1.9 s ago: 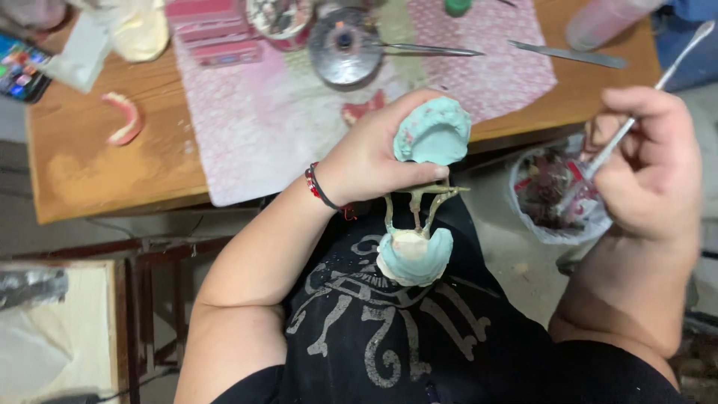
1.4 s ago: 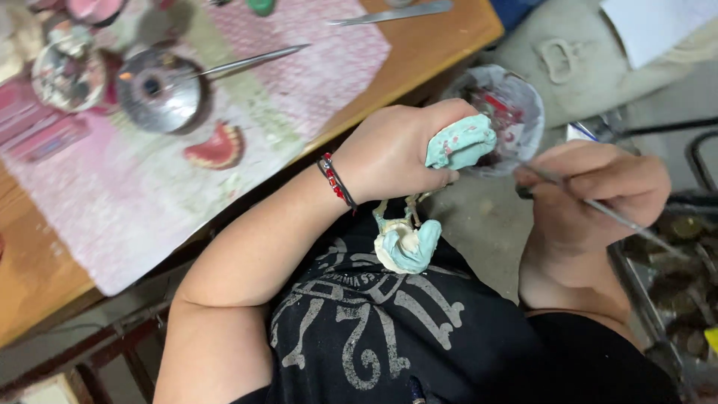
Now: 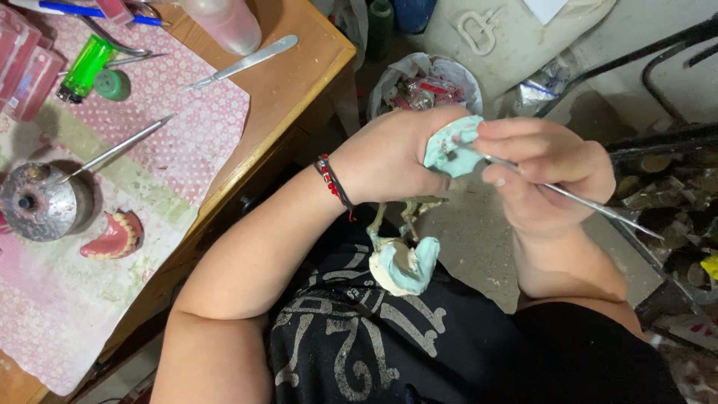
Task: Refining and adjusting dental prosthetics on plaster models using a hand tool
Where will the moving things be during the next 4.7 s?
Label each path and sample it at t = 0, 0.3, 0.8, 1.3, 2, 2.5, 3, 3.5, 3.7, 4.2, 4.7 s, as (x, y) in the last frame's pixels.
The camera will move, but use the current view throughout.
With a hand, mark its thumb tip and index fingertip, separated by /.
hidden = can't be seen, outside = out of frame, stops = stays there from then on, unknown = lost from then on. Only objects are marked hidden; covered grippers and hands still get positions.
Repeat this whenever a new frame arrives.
brass articulator with blue plaster dental models: (424, 204) (428, 200) (428, 199) (429, 191) (427, 191) (430, 193) (432, 183) (432, 181) (432, 182) (435, 171) (449, 158)
thin double-ended metal carver: (558, 189) (563, 195) (573, 189) (571, 184) (574, 184) (583, 186) (573, 189) (584, 185) (577, 192) (585, 187) (657, 131)
left hand: (452, 191)/(471, 141) (456, 184)/(474, 141) (462, 186)/(478, 144) (442, 168)/(464, 129) (443, 170)/(464, 130) (444, 173)/(466, 131) (438, 158)/(458, 117) (432, 155)/(454, 122) (434, 155)/(452, 123) (430, 149)/(459, 113) (468, 151)/(483, 106)
right hand: (490, 170)/(522, 164) (486, 178)/(520, 171) (482, 176)/(519, 166) (488, 165)/(523, 155) (495, 177)/(526, 161) (503, 157)/(539, 152) (497, 156)/(525, 163) (499, 162)/(532, 160) (501, 157)/(531, 167) (519, 136)/(541, 144) (588, 94)/(606, 106)

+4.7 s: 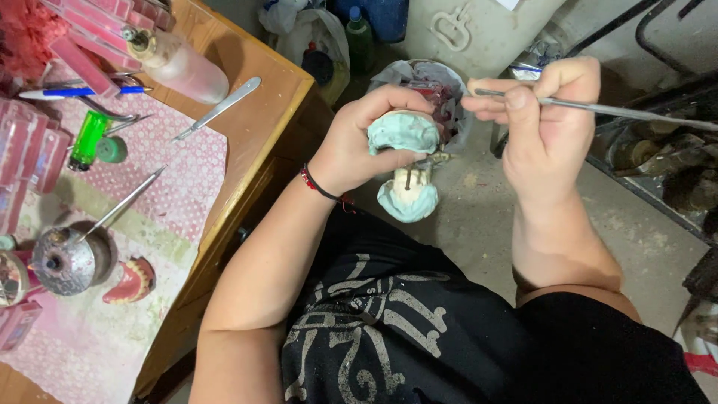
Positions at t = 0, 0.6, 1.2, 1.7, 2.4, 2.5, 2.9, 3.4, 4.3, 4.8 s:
brass articulator with blue plaster dental models: (407, 165) (416, 190) (412, 194) (409, 198) (400, 211) (399, 211) (402, 214) (403, 222) (402, 232) (404, 236)
thin double-ended metal carver: (589, 108) (530, 185) (538, 185) (531, 191) (544, 187) (546, 192) (524, 218) (543, 199) (552, 188) (545, 154)
left hand: (425, 155)/(427, 112) (435, 178)/(430, 102) (435, 179)/(428, 106) (433, 185)/(427, 115) (421, 200)/(417, 125) (422, 200)/(419, 127) (423, 205)/(420, 135) (422, 210)/(419, 141) (423, 221)/(430, 155) (424, 225)/(432, 160)
right hand: (516, 85)/(538, 92) (453, 180)/(495, 167) (465, 156)/(502, 156) (455, 169)/(490, 169) (462, 184)/(496, 170) (459, 187)/(494, 179) (438, 185)/(465, 184) (452, 194)/(484, 185) (465, 193)/(495, 178) (463, 124)/(482, 137)

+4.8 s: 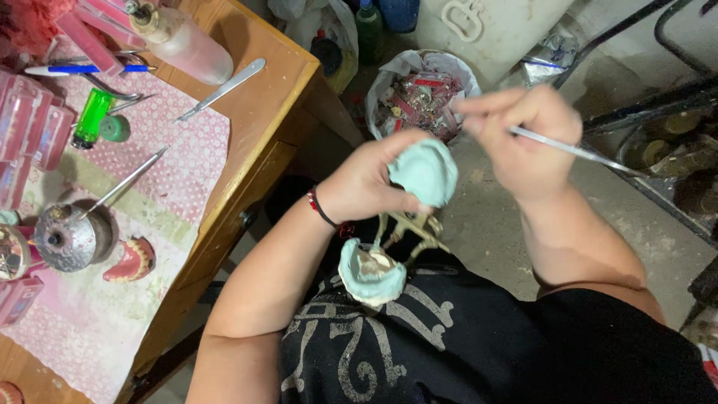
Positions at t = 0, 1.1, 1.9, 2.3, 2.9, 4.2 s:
brass articulator with blue plaster dental models: (406, 223) (397, 125) (17, 294) outside outside outside
thin double-ended metal carver: (555, 144) (445, 106) (299, 88) (158, 173) (93, 217) (93, 217)
upper denture with pink wax palate: (130, 260) (130, 260) (130, 260) (130, 260) (55, 258) (49, 314)
left hand: (427, 213)/(439, 147) (398, 102)/(360, 47) outside unknown
right hand: (472, 110)/(491, 124) (429, 84)/(431, 54) (299, 94)/(290, 90) (155, 195)/(149, 197) (86, 249)/(89, 239) (57, 287)/(50, 274)

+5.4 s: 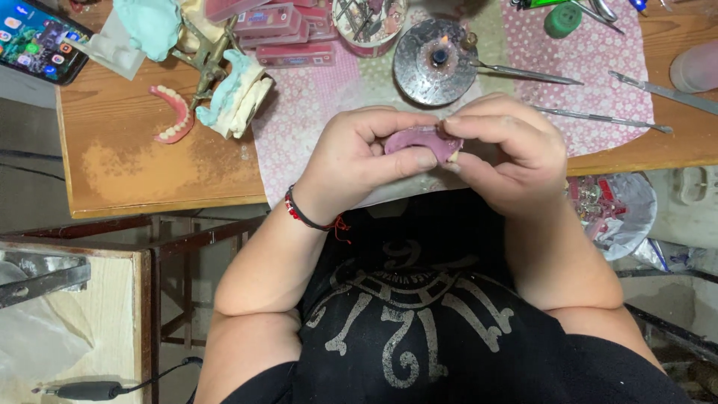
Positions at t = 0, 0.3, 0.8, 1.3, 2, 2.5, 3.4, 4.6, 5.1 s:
upper denture with pink wax palate: (423, 144) (423, 137) (426, 135) (424, 132) (376, 110) (385, 98) (386, 103) (379, 104) (378, 103)
steel wax spatula with thick round handle: (527, 74) (527, 74) (527, 74) (526, 75) (522, 68) (519, 62) (525, 68) (521, 71) (518, 78)
left hand: (433, 161)/(439, 124) (438, 152)/(425, 84) (437, 143)/(433, 101) (433, 151)/(428, 103) (391, 133)/(386, 80) (403, 123)/(391, 65) (393, 119)/(389, 72) (371, 114)/(385, 74) (366, 112)/(382, 71)
right hand: (442, 157)/(451, 125) (439, 147)/(450, 119) (430, 155)/(451, 113) (543, 79)/(557, 79) (569, 83)/(546, 79) (536, 48)/(513, 45) (540, 54)/(521, 55) (529, 57)/(515, 59) (521, 71)/(505, 68)

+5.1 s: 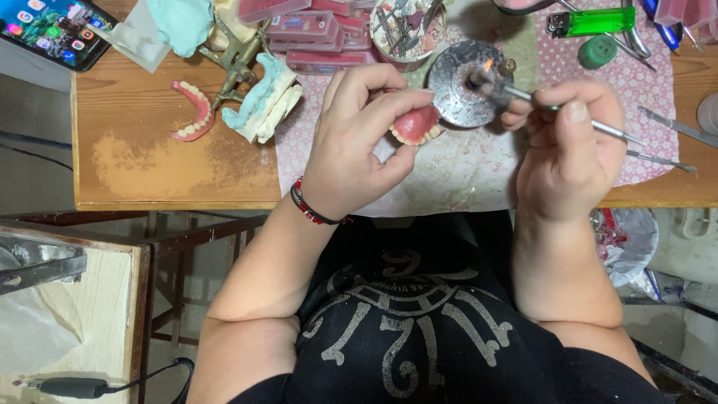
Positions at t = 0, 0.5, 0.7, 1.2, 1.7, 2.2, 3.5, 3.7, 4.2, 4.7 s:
upper denture with pink wax palate: (416, 125) (417, 131) (415, 133) (410, 129) (409, 129) (411, 128) (416, 135) (417, 132) (418, 131) (415, 140)
steel wax spatula with thick round handle: (563, 112) (529, 157) (528, 159) (517, 166) (518, 166) (522, 169) (635, 55) (629, 39) (612, 37) (607, 95)
left hand: (402, 132)/(426, 94) (413, 143)/(428, 102) (414, 144)/(427, 102) (421, 146)/(420, 99) (421, 141)/(418, 98) (412, 136)/(420, 99) (420, 154)/(427, 108) (429, 157)/(423, 109) (424, 150)/(425, 104) (403, 159)/(441, 133)
right hand: (568, 106)/(548, 100) (535, 162)/(509, 154) (533, 164)/(507, 158) (525, 169)/(498, 161) (541, 172)/(500, 163) (543, 172)/(503, 164) (649, 55)/(624, 33) (642, 22)/(613, 13) (621, 22)/(593, 12) (618, 79)/(583, 67)

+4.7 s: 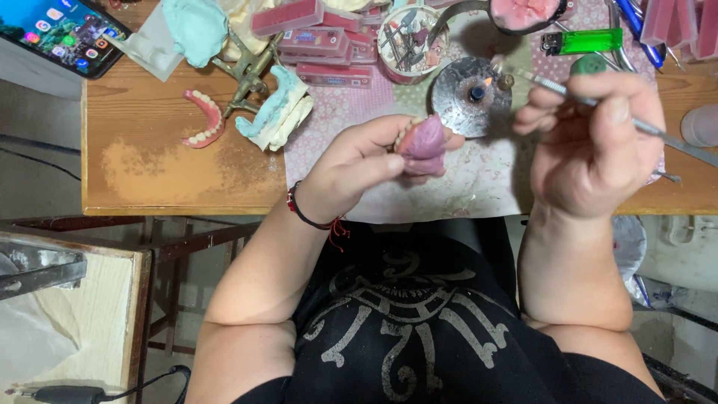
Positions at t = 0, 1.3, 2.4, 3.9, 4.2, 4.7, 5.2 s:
upper denture with pink wax palate: (422, 147) (405, 165) (406, 178) (408, 181) (407, 180) (410, 177) (423, 158)
steel wax spatula with thick round handle: (600, 107) (505, 157) (508, 145) (510, 153) (509, 159) (551, 133) (552, 115)
left hand: (411, 165)/(445, 141) (410, 141)/(415, 176) (412, 153)/(407, 187) (417, 158)/(392, 186) (417, 158)/(390, 183) (418, 155)/(397, 183) (423, 159)/(423, 164)
right hand: (610, 93)/(578, 81) (507, 158)/(498, 152) (521, 142)/(505, 137) (522, 151)/(507, 148) (520, 159)/(505, 155) (560, 128)/(543, 126) (558, 105)/(544, 102)

